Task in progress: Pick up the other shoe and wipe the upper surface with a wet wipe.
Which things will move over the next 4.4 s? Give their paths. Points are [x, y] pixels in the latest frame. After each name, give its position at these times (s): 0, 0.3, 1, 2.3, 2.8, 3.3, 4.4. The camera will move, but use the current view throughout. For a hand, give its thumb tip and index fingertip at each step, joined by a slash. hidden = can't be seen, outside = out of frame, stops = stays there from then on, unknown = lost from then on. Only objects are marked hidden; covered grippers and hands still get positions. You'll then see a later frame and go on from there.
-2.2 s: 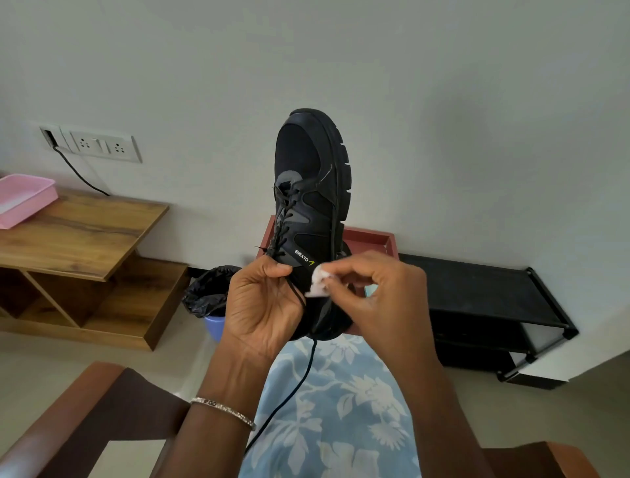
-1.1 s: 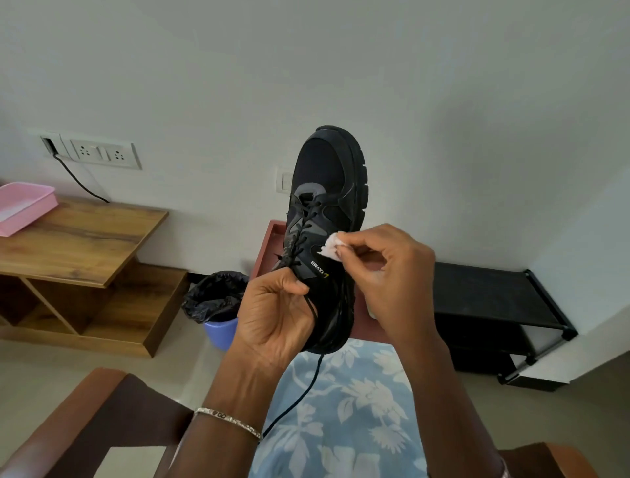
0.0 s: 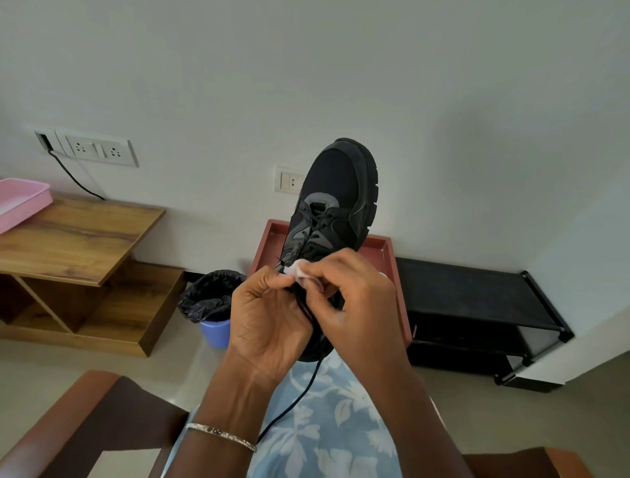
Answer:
black sneaker: [325, 241] [328, 238] [327, 237] [326, 235] [317, 237] [306, 242] [300, 233]
crumpled white wet wipe: [297, 270] [311, 265] [326, 253] [315, 260] [317, 289] [322, 333] [325, 275]
left hand: [299, 277]/[317, 258] [306, 277]/[335, 257] [307, 275]/[332, 253] [306, 274]/[334, 255] [311, 273]/[337, 257] [304, 259]/[322, 249] [298, 253]/[316, 241]
right hand: [311, 277]/[307, 269] [328, 255]/[324, 250] [338, 257]/[340, 254] [323, 267]/[321, 260] [329, 288]/[327, 281] [333, 311]/[330, 307] [338, 272]/[337, 270]

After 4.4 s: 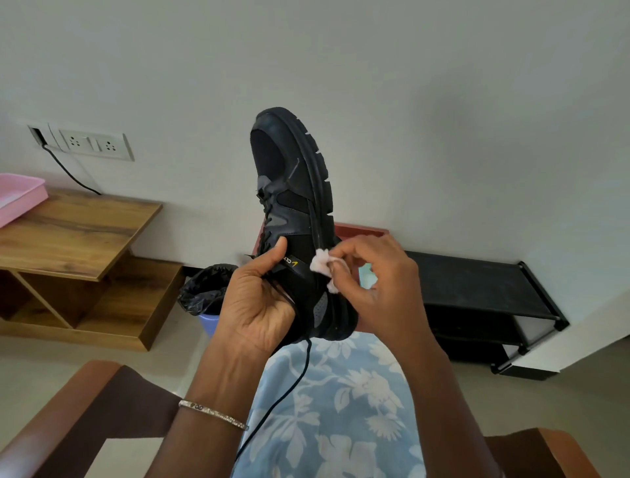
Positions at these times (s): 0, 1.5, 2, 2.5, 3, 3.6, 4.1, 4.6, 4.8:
black sneaker: [297, 223] [282, 229] [293, 227] [303, 236] [305, 236] [300, 232] [261, 217] [249, 210] [248, 211]
crumpled white wet wipe: [323, 264] [315, 299] [315, 265] [326, 244] [326, 236] [319, 243] [302, 292] [300, 264] [275, 271]
left hand: [296, 243]/[313, 231] [284, 247]/[302, 236] [288, 253]/[307, 238] [299, 259]/[317, 244] [303, 259]/[321, 245] [300, 255]/[317, 240] [266, 227]/[285, 221] [250, 228]/[276, 216] [254, 232]/[276, 228]
right hand: [335, 261]/[334, 259] [330, 297]/[328, 294] [330, 262]/[322, 253] [334, 245]/[331, 239] [334, 238]/[333, 231] [331, 243]/[328, 238] [317, 288]/[310, 284] [317, 265]/[311, 254] [298, 269]/[289, 258]

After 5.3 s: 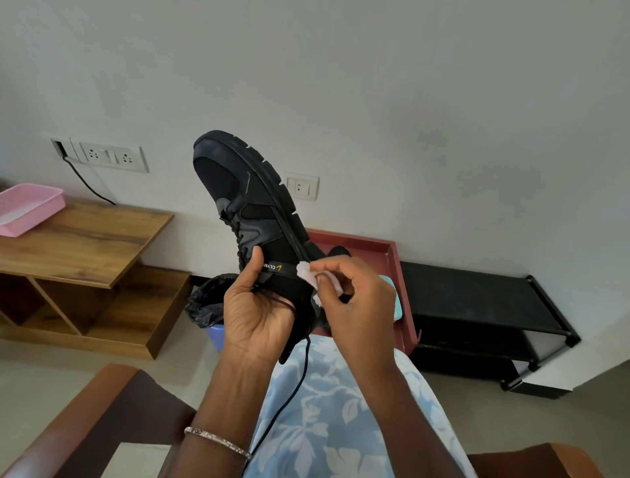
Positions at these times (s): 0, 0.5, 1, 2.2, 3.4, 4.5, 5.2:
black sneaker: [266, 232] [261, 235] [263, 225] [261, 246] [321, 248] [317, 260] [321, 268]
crumpled white wet wipe: [309, 275] [316, 310] [315, 286] [280, 301] [328, 259] [339, 240] [325, 282]
left hand: [270, 246]/[294, 235] [261, 247]/[277, 235] [261, 242]/[277, 230] [254, 246]/[276, 247] [297, 256]/[338, 259] [301, 257]/[317, 269] [293, 259]/[316, 275]
right hand: [322, 269]/[315, 261] [325, 311]/[323, 303] [336, 288]/[323, 287] [307, 300]/[295, 289] [344, 262]/[340, 254] [361, 248]/[359, 231] [346, 290]/[342, 281]

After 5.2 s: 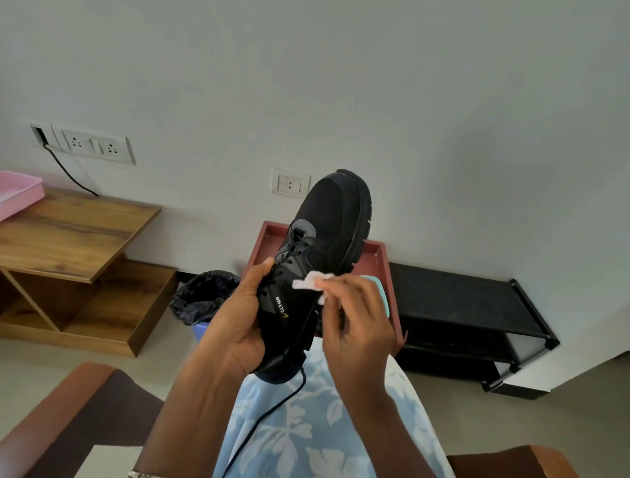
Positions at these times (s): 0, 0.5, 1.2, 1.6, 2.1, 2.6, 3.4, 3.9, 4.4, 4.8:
black sneaker: [309, 268] [307, 275] [312, 278] [318, 281] [321, 277] [310, 267] [293, 253] [293, 262] [291, 260] [292, 254]
crumpled white wet wipe: [313, 282] [323, 269] [330, 287] [352, 243] [362, 240] [366, 238] [343, 243] [335, 242] [329, 242] [340, 240]
left hand: [280, 258]/[304, 275] [287, 263]/[306, 281] [293, 265]/[309, 283] [298, 271]/[309, 288] [302, 270]/[311, 286] [295, 257]/[299, 270] [277, 244]/[284, 262] [275, 251]/[273, 271] [288, 252]/[289, 259] [300, 261]/[296, 256]
right hand: [333, 291]/[330, 281] [340, 283]/[340, 274] [341, 296]/[345, 290] [374, 255]/[368, 249] [389, 247]/[381, 238] [396, 240]/[388, 232] [362, 255]/[360, 242] [361, 251]/[358, 236] [357, 251]/[350, 239] [370, 244]/[358, 233]

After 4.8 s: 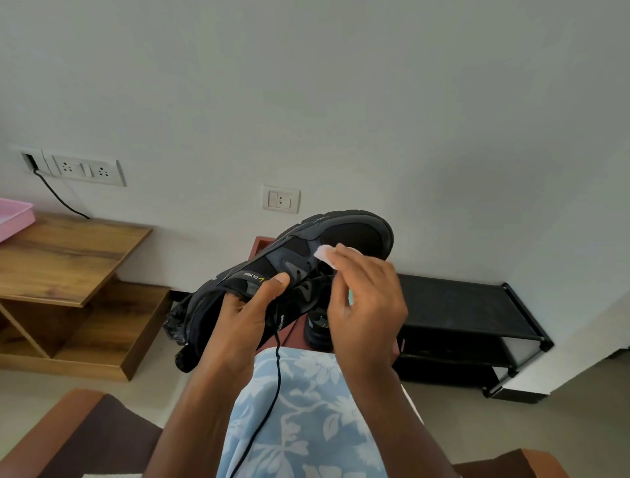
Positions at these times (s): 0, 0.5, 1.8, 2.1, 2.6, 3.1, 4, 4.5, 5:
black sneaker: [280, 270] [273, 270] [295, 293] [307, 299] [304, 298] [287, 299] [269, 285] [278, 289] [278, 289]
crumpled white wet wipe: [325, 254] [329, 252] [359, 267] [380, 236] [374, 249] [380, 259] [338, 264] [335, 268] [356, 270]
left hand: [287, 277]/[284, 272] [298, 286]/[287, 270] [287, 294]/[292, 293] [292, 300]/[300, 301] [290, 301]/[299, 300] [288, 298]/[291, 297] [306, 297]/[298, 299] [312, 307]/[308, 289] [310, 306]/[305, 291]
right hand: [353, 257]/[342, 247] [337, 261]/[337, 249] [370, 270]/[372, 265] [394, 237]/[393, 229] [389, 251]/[385, 241] [388, 262]/[392, 255] [353, 266]/[348, 255] [346, 267]/[340, 259] [364, 269]/[359, 260]

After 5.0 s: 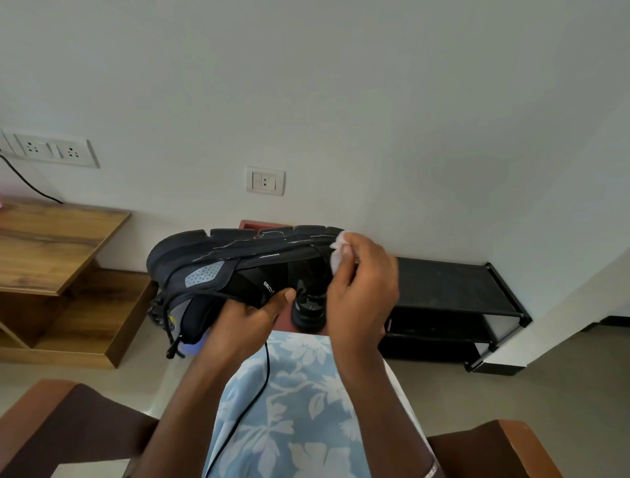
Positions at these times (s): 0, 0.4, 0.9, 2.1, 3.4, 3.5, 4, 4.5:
black sneaker: [258, 271] [260, 273] [261, 275] [265, 273] [272, 277] stops
crumpled white wet wipe: [339, 250] [354, 254] [310, 251] [318, 249] [300, 251] [303, 251] [339, 250] [352, 260]
left hand: [292, 288]/[287, 273] [292, 289]/[282, 273] [294, 291]/[287, 273] [296, 294]/[293, 274] [302, 301]/[302, 298] [304, 300]/[300, 290] [294, 272]/[301, 266] [297, 279]/[300, 267]
right hand: [347, 249]/[341, 240] [369, 256]/[361, 245] [324, 257]/[314, 243] [326, 257]/[320, 241] [317, 260]/[302, 245] [322, 261]/[305, 244] [347, 257]/[334, 243] [364, 266]/[357, 251]

